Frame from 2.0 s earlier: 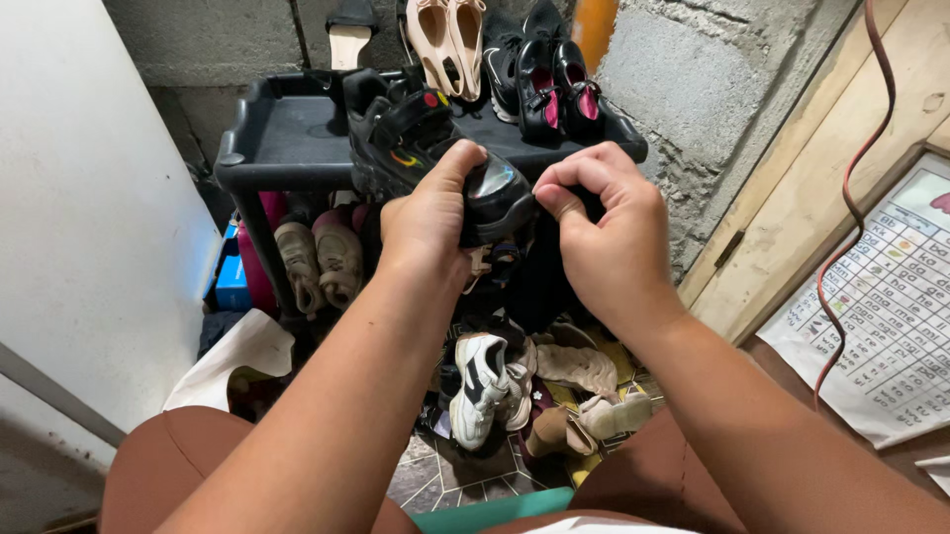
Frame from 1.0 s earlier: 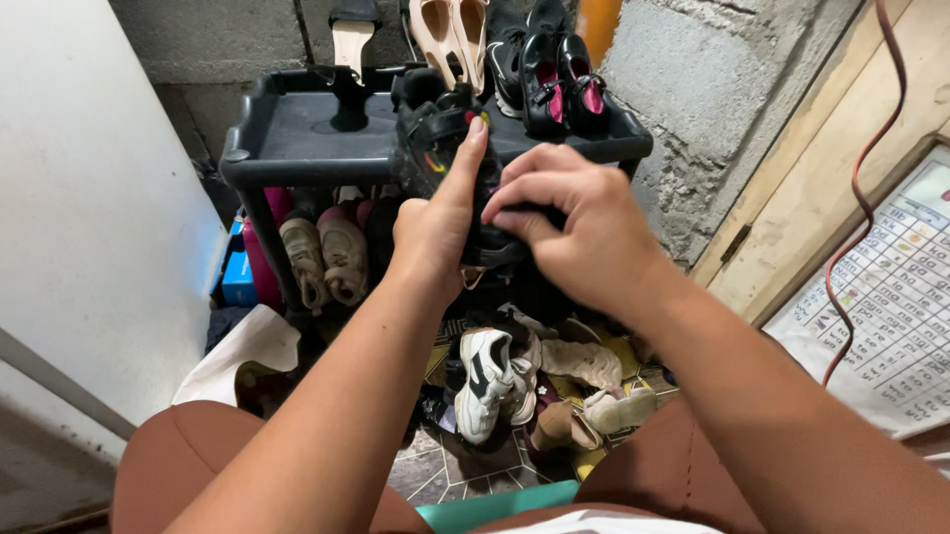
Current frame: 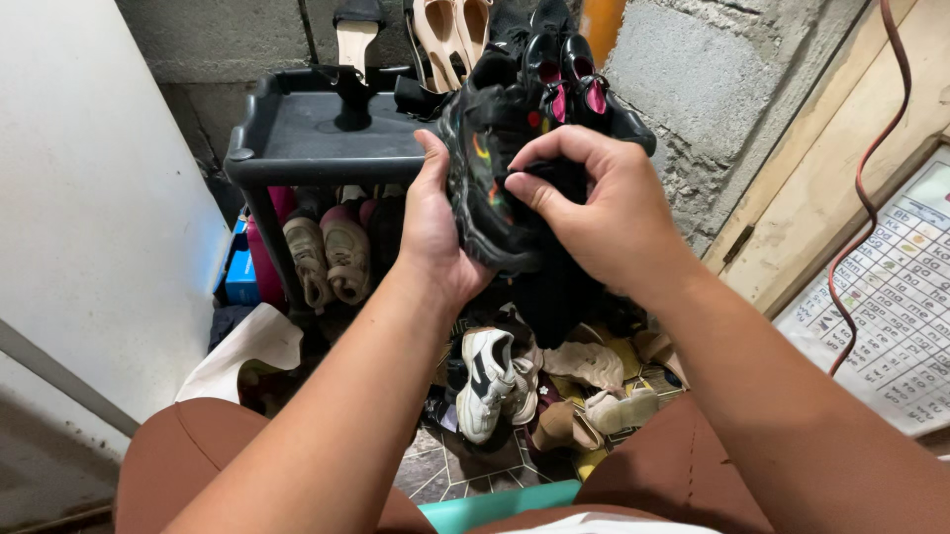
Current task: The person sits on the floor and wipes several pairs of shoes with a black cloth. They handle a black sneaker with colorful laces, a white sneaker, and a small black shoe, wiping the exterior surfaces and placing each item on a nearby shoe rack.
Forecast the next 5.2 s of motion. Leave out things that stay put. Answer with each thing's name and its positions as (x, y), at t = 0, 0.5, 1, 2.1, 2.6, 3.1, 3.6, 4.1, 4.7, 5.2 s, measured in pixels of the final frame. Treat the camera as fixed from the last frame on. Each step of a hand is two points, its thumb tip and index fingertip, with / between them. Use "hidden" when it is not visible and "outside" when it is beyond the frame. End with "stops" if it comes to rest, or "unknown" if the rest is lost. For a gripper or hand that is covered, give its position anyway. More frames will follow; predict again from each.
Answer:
black sneaker with colorful print: (493, 175) (502, 151) (491, 149) (459, 143) (477, 143) (483, 153) (484, 152) stops
black cloth: (561, 282) (576, 278) (559, 269) (557, 252) (565, 281) (547, 303) (589, 254) (598, 262) (587, 258) (587, 256)
left hand: (419, 129)/(502, 124) (470, 148)/(472, 179) (457, 146)/(452, 181) (479, 127)/(492, 138) (477, 125)/(493, 136) (489, 137)/(495, 129) (477, 123)/(502, 118) (487, 127)/(490, 120) (497, 126)/(498, 109) (491, 132)/(495, 112)
right hand: (509, 186)/(516, 172) (517, 172)/(524, 156) (519, 178)/(529, 163) (525, 205)/(532, 159) (530, 174)/(524, 148) (526, 196)/(513, 171) (566, 139)/(561, 131) (554, 181)/(553, 173) (554, 154)/(558, 142) (552, 147)/(559, 130)

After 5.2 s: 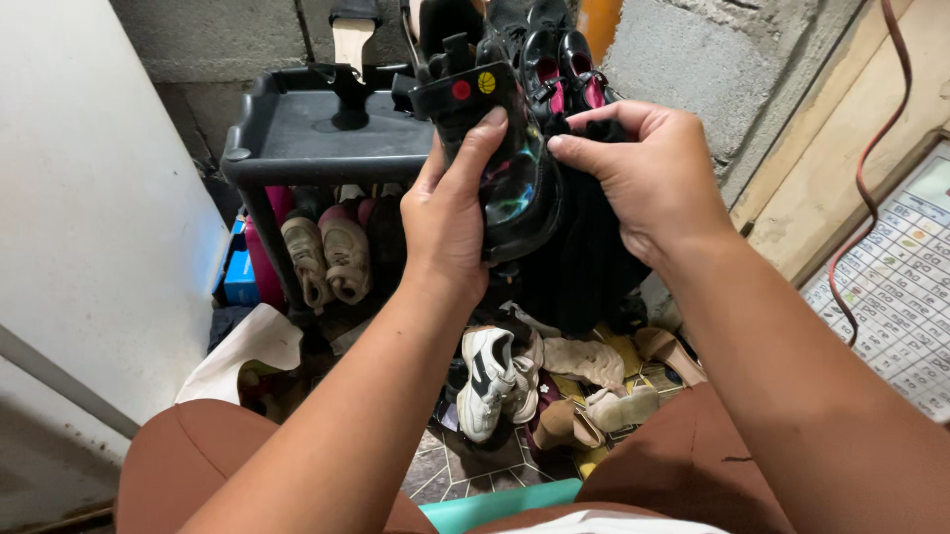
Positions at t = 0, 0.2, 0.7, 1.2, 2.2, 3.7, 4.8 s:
black sneaker with colorful print: (490, 142) (477, 139) (478, 141) (481, 144) (497, 145) (513, 159) (518, 160)
black cloth: (588, 249) (560, 273) (551, 269) (561, 262) (601, 183) (602, 238) (617, 212)
left hand: (491, 123)/(494, 104) (477, 119)/(477, 104) (466, 117)/(470, 105) (471, 129)/(475, 116) (465, 115)/(513, 114) (488, 118)/(529, 164) (496, 124)/(536, 167)
right hand: (553, 139)/(560, 122) (549, 171)/(554, 159) (536, 162)/(547, 151) (546, 147)/(553, 141) (601, 60)/(592, 63) (581, 159)/(567, 157) (603, 87)/(599, 88)

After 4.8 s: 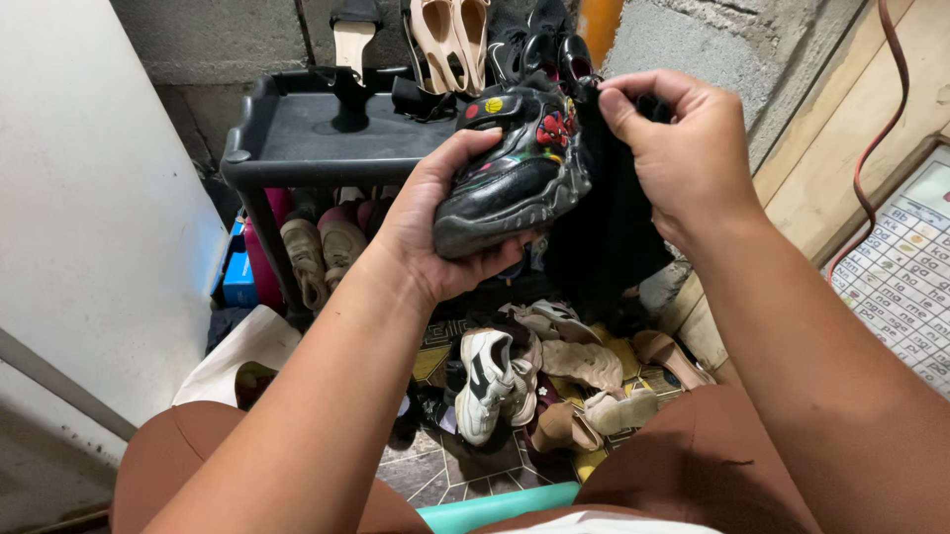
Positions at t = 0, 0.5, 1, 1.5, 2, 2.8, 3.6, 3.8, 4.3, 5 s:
black sneaker with colorful print: (514, 163) (508, 178) (508, 179) (509, 168) (494, 154) (499, 172) (513, 180) (495, 176) (490, 177) (501, 170)
black cloth: (612, 215) (593, 262) (582, 264) (578, 236) (548, 234) (570, 240) (607, 210) (575, 177) (580, 219) (607, 249)
left hand: (492, 127)/(532, 170) (500, 130)/(523, 171) (492, 111)/(538, 155) (477, 102)/(526, 148) (459, 99)/(506, 135) (454, 123)/(509, 162) (464, 133)/(534, 157) (455, 116)/(518, 158) (445, 124)/(509, 166) (454, 102)/(527, 150)
right hand: (598, 92)/(595, 93) (534, 176)/(540, 162) (540, 195)/(534, 188) (547, 166)/(535, 150) (520, 192)/(484, 166) (559, 169)/(541, 151) (584, 87)/(579, 67) (542, 144)/(537, 117) (544, 167)/(540, 148) (585, 141)/(580, 127)

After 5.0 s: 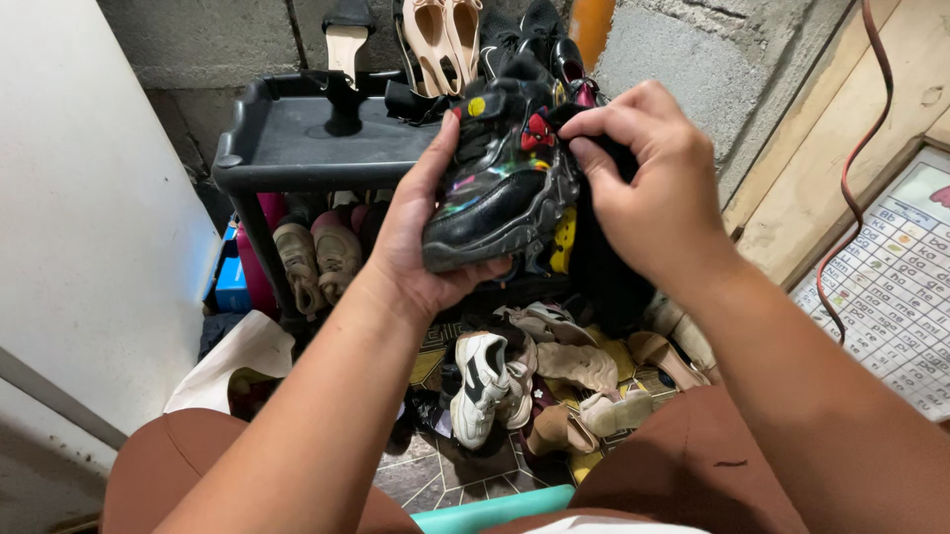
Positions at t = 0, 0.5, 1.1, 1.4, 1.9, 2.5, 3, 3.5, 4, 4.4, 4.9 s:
black sneaker with colorful print: (499, 175) (507, 177) (503, 172) (508, 174) (504, 175) (505, 177) (510, 178) (515, 168) (517, 147) (496, 151) (478, 155)
black cloth: (606, 252) (598, 247) (596, 241) (603, 237) (597, 247) (592, 251) (590, 262) (611, 242) (599, 252) (620, 240) (552, 246)
left hand: (451, 108)/(524, 155) (460, 114)/(523, 168) (455, 113)/(517, 171) (460, 118)/(518, 172) (465, 122)/(516, 184) (464, 123)/(514, 182) (470, 123)/(530, 183) (472, 119)/(516, 183) (348, 141)/(480, 143) (512, 183)/(518, 171) (505, 154)/(511, 149)
right hand: (582, 145)/(576, 131) (585, 145)/(573, 145) (585, 142)/(576, 141) (589, 143)/(576, 139) (575, 163)/(560, 166) (592, 148)/(580, 152) (576, 162)/(565, 168) (634, 127)/(621, 132) (604, 142)/(579, 147) (619, 130)/(607, 136) (557, 187)/(540, 164)

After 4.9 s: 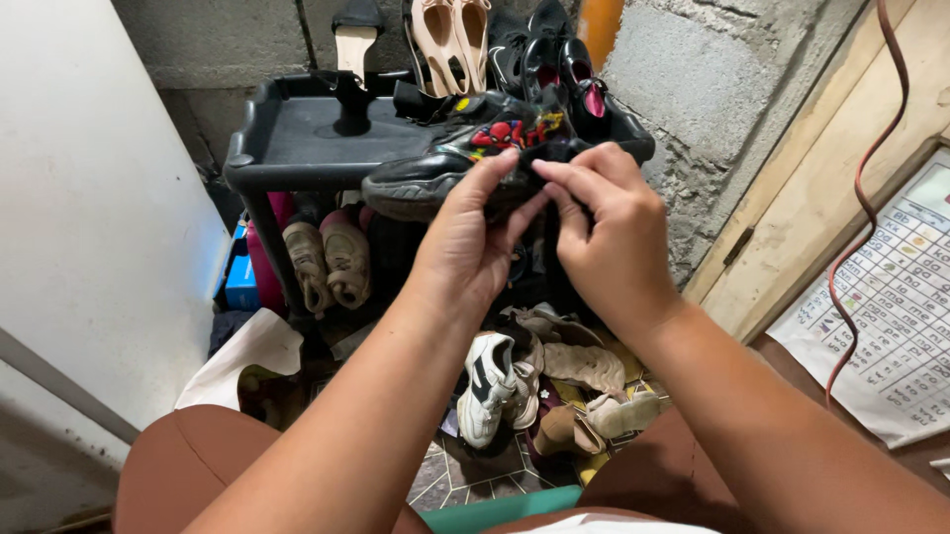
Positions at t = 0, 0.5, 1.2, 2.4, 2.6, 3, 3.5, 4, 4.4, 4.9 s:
black sneaker with colorful print: (478, 154) (474, 158) (473, 156) (457, 162) (460, 160) (499, 201) (488, 187) (478, 72) (501, 51) (454, 58)
black cloth: (552, 245) (530, 273) (571, 253) (565, 274) (600, 236) (585, 259) (579, 239) (524, 217) (494, 151) (461, 141)
left hand: (506, 153)/(512, 147) (448, 136)/(505, 148) (466, 128)/(499, 129) (452, 130)/(491, 135) (439, 133)/(485, 152) (476, 153)/(520, 213) (459, 151)/(501, 190) (459, 107)/(450, 110) (411, 157)/(390, 139) (407, 161)/(388, 136)
right hand: (557, 186)/(541, 163) (528, 193)/(525, 173) (562, 162)/(585, 145) (576, 173)/(550, 191) (617, 111)/(594, 118) (564, 119)/(570, 124) (607, 112)/(579, 136) (528, 131)/(504, 150) (505, 87)/(479, 100) (468, 93)/(453, 106)

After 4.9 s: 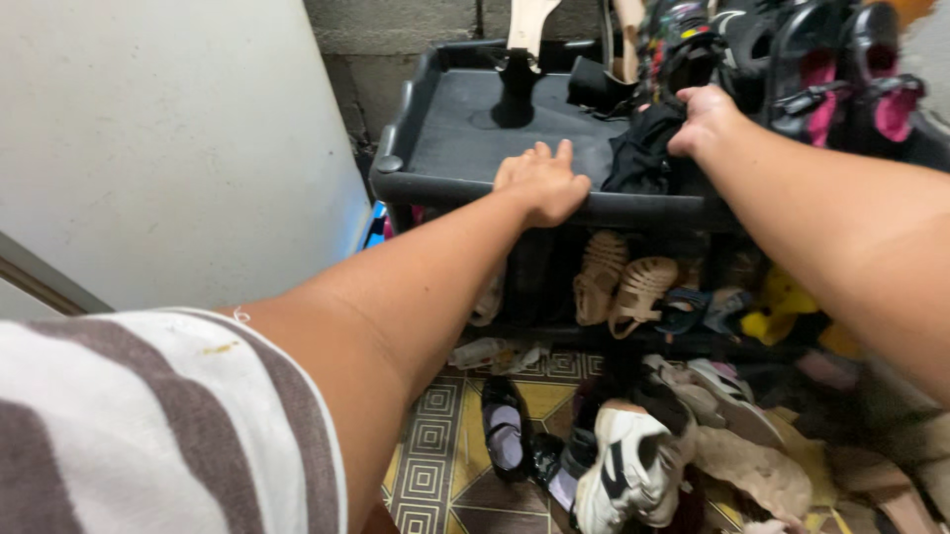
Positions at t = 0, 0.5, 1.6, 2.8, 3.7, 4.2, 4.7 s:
black sneaker with colorful print: (680, 47) (644, 54) (685, 84) stops
black cloth: (644, 148) (634, 151) (682, 141) (733, 522) outside (808, 434) (848, 427)
black sneaker with colorful print: hidden hidden hidden hidden (549, 400) (650, 356) (693, 368)
white sneaker with black stripe: (626, 467) (626, 467) (626, 467) outside outside stops
left hand: (580, 179)/(560, 140) (580, 184)/(564, 151) (586, 183)/(571, 169) (595, 444)/(594, 414) (530, 358)/(527, 363) (608, 249)/(623, 316) (633, 195)/(650, 295)
right hand: (670, 88)/(644, 103) (659, 82)/(639, 99) (680, 72)/(657, 94) (758, 462)/(751, 451) (740, 462)/(722, 461) (714, 436)/(737, 377) (817, 451)/(813, 411)

